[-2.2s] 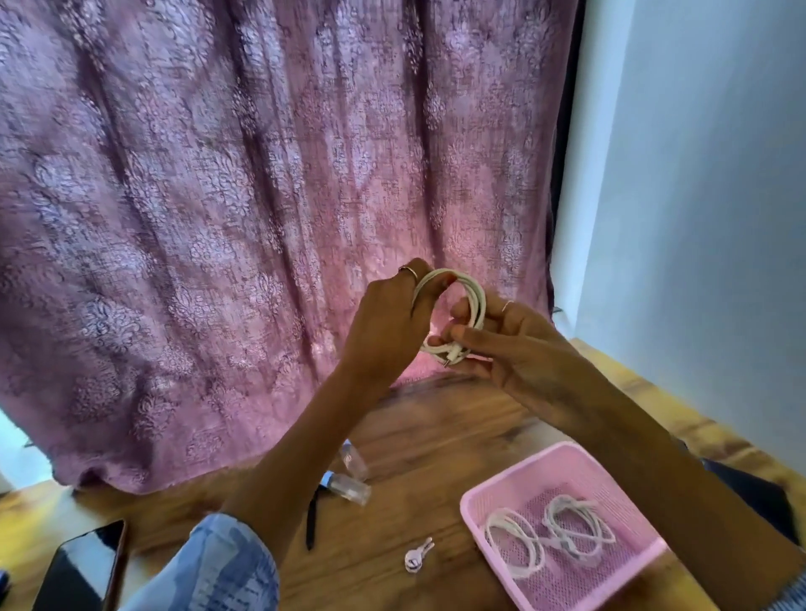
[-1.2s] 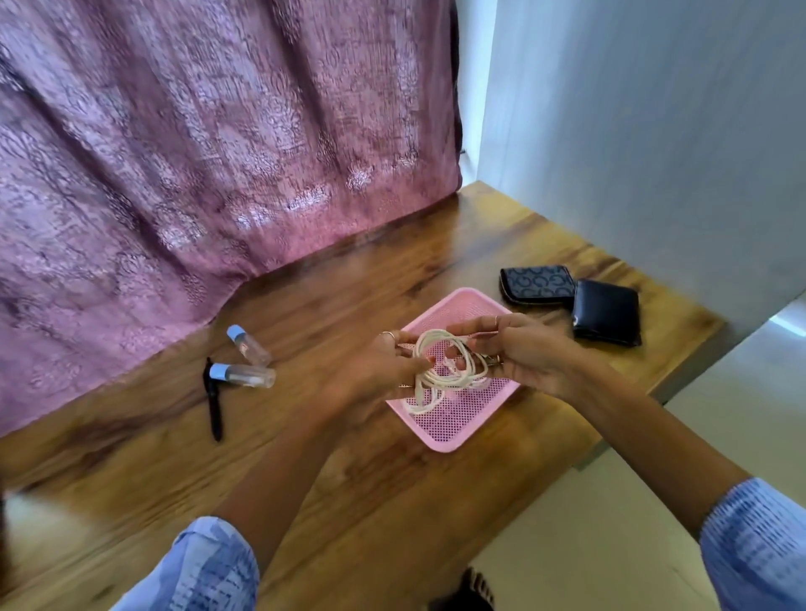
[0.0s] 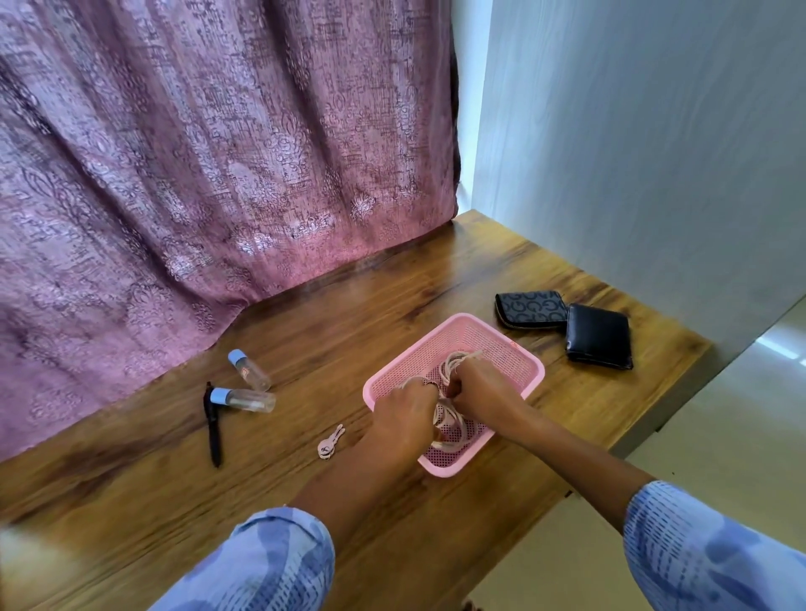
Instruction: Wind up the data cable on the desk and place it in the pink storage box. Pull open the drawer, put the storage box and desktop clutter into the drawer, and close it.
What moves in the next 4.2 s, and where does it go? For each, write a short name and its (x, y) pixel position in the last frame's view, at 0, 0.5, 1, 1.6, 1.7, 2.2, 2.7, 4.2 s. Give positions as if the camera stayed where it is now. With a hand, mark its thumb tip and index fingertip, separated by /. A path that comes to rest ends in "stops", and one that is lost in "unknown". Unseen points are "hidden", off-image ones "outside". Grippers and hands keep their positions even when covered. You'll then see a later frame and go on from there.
wooden desk drawer: hidden hidden (572, 515) (572, 515) (572, 515) (543, 506) (601, 567) outside
left hand: (434, 422)/(432, 395) (437, 400)/(421, 382) (517, 484)/(477, 431) (500, 557)/(495, 498) (501, 557)/(494, 499) (499, 557)/(496, 501) outside/(558, 563) outside
right hand: (439, 395)/(446, 387) (464, 389)/(460, 394) (585, 396)/(573, 389) (560, 517)/(545, 539) (559, 496)/(530, 516) (559, 481)/(518, 483) (640, 536)/(682, 481) outside

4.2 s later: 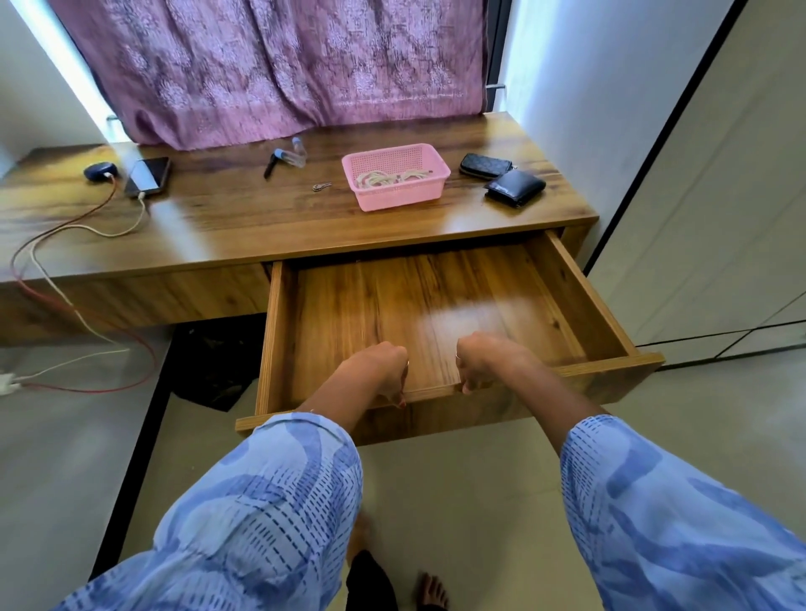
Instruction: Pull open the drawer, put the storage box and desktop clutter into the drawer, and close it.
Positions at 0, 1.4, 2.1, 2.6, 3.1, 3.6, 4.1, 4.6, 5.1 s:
coiled white data cable: (378, 180) (378, 180) (388, 220) (352, 317) (338, 311) (328, 321) stops
pink mesh storage box: (395, 175) (401, 181) (416, 215) (375, 308) (367, 306) (355, 309) (351, 318) stops
wooden desk drawer: (447, 338) (453, 353) stops
small silver keys: (321, 186) (321, 186) (321, 186) (321, 186) (321, 186) (321, 186) (321, 186) (316, 189) (339, 203)
left hand: (403, 403)/(402, 384) (347, 250)/(341, 231) (310, 266)/(309, 251) (279, 269)/(290, 251) (268, 264)/(282, 239) (274, 263)/(283, 229) (291, 239)/(273, 229) stops
right hand: (463, 388)/(464, 376) (404, 189)/(398, 191) (415, 233)/(413, 231) (392, 332)/(383, 325) (358, 327)/(356, 325) (310, 324)/(329, 324) (333, 216)/(327, 211) (324, 188)/(309, 179) (334, 200)/(332, 203)

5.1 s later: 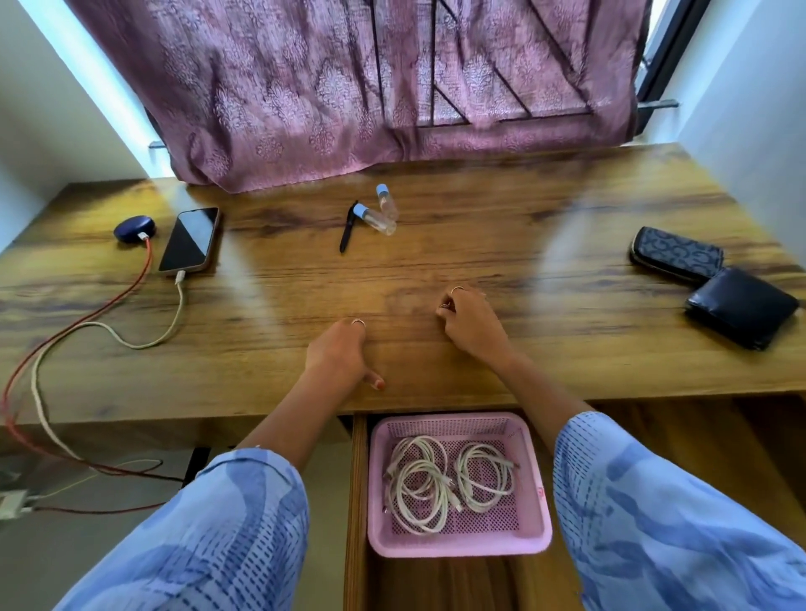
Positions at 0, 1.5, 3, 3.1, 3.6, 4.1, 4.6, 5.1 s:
small silver keys: (446, 304) (554, 494) hidden hidden hidden (563, 501) stops
small clear bottle with blue cap: (374, 218) (374, 218) (370, 216) (368, 215) (405, 258) (516, 325) (631, 474) (627, 501)
left hand: (383, 387)/(360, 345) (392, 386)/(354, 360) (376, 372)/(379, 277) (374, 370)/(382, 279) (376, 370)/(384, 280) (442, 400)/(414, 322) (457, 414)/(458, 358) (445, 431)/(459, 360)
right hand: (444, 308)/(441, 311) (579, 487)/(573, 472) (386, 225)/(372, 201) (386, 219)/(367, 204) (409, 260)/(409, 245) (514, 330)/(515, 302) (612, 484)/(626, 460) (623, 510)/(633, 496)

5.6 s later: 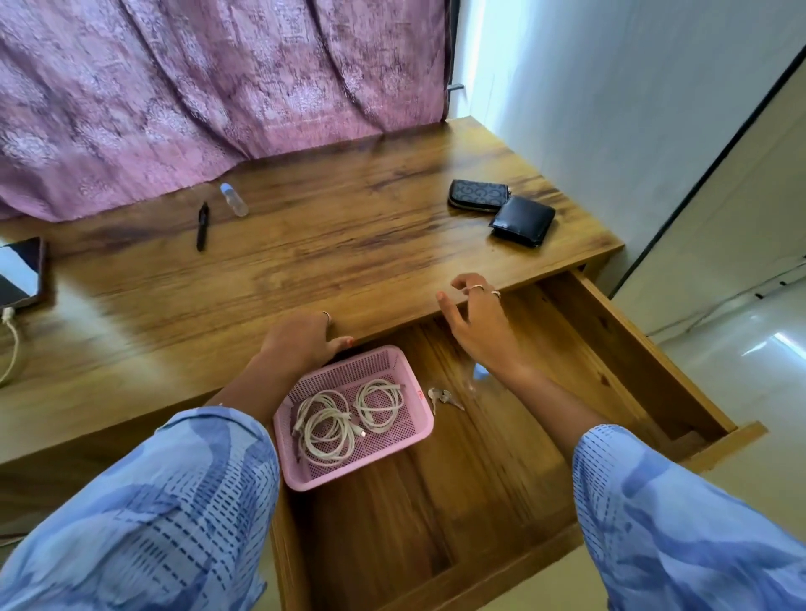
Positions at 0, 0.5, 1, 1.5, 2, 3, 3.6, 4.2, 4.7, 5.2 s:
small clear bottle with blue cap: (234, 200) (234, 200) (233, 197) (259, 200) (431, 226) (508, 369) stops
black pen: (203, 227) (203, 227) (203, 227) (203, 227) (203, 227) (203, 227) (203, 227) (203, 227) (201, 225) (240, 254)
left hand: (353, 336)/(331, 322) (334, 330)/(281, 270) (326, 328)/(282, 271) (333, 330)/(281, 271) (332, 324)/(294, 291) (303, 356)/(300, 319) (300, 345)/(300, 318) (285, 344)/(225, 296) (282, 346)/(235, 297) (283, 348)/(235, 295)
right hand: (440, 294)/(451, 287) (319, 242)/(320, 236) (223, 216)/(232, 210) (262, 203)/(260, 203) (415, 248)/(421, 241) (509, 382)/(508, 365) (527, 317)/(522, 284) (295, 266)/(289, 263) (213, 240)/(199, 240) (227, 249)/(216, 243)

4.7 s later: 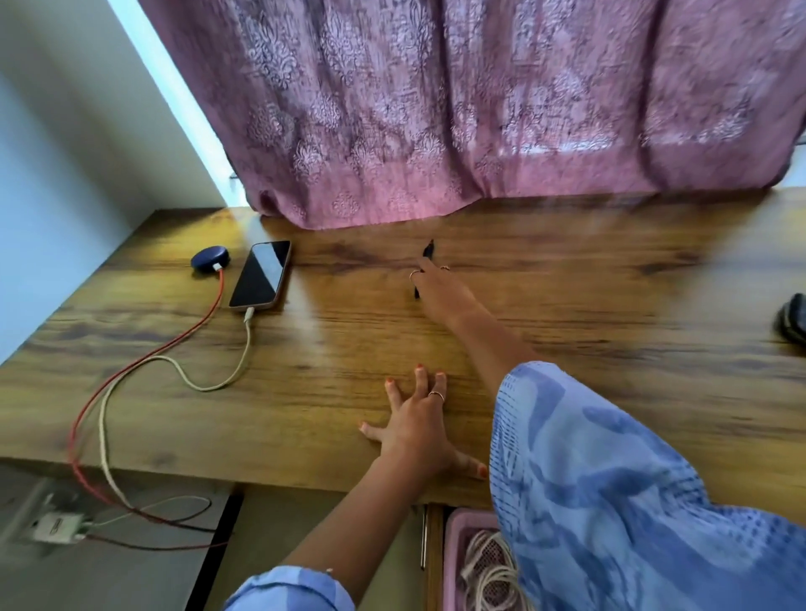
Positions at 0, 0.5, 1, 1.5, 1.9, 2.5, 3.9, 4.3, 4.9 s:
black pen: (423, 267) (453, 311) (525, 446) outside outside stops
left hand: (482, 466)/(441, 371) (486, 474)/(442, 370) (465, 482)/(462, 432) (436, 494)/(460, 444) (440, 491)/(461, 443) (550, 488)/(511, 486) (796, 535)/(762, 477) (798, 542)/(754, 478) (744, 566)/(751, 482)
right hand: (434, 293)/(419, 286) (448, 311)/(436, 297) (530, 468)/(515, 450) outside outside outside outside outside outside

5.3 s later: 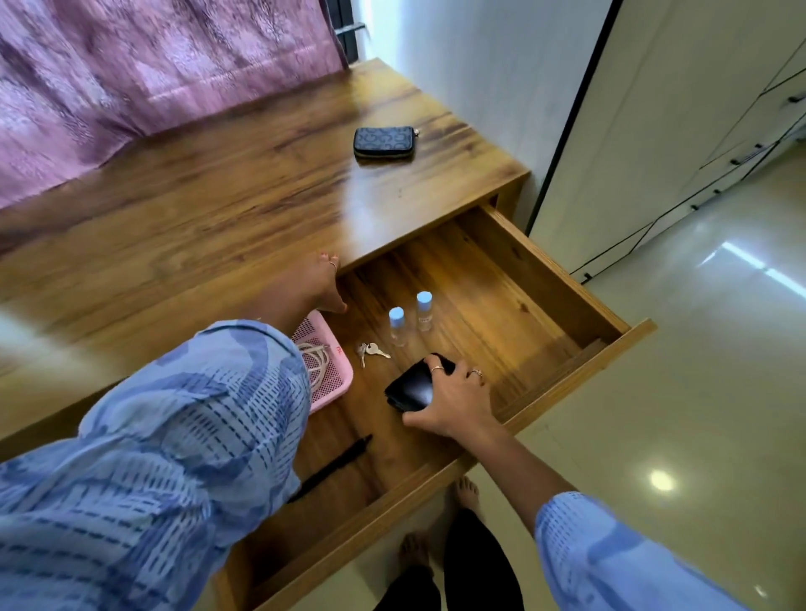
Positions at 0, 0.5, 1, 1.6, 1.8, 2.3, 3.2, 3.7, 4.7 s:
black leather wallet: (424, 387) (428, 403) stops
patterned zip wallet: (384, 141) (384, 141) (384, 141) (380, 140) (379, 144) (407, 152) (503, 341) (495, 350) (508, 378)
left hand: (347, 302)/(332, 248) (345, 305)/(332, 258) (356, 259)/(355, 234) (363, 243)/(365, 252) (368, 244)/(368, 252) (375, 231)/(376, 234) (356, 264)/(363, 233) (357, 261)/(362, 239) (377, 431)/(335, 387)
right hand: (403, 416)/(431, 356) (391, 410)/(433, 363) (423, 234)/(449, 229) (384, 161)/(381, 118) (382, 159)/(377, 115) (403, 166)/(413, 127) (474, 322)/(529, 324) (465, 325)/(521, 323) (433, 443)/(435, 404)

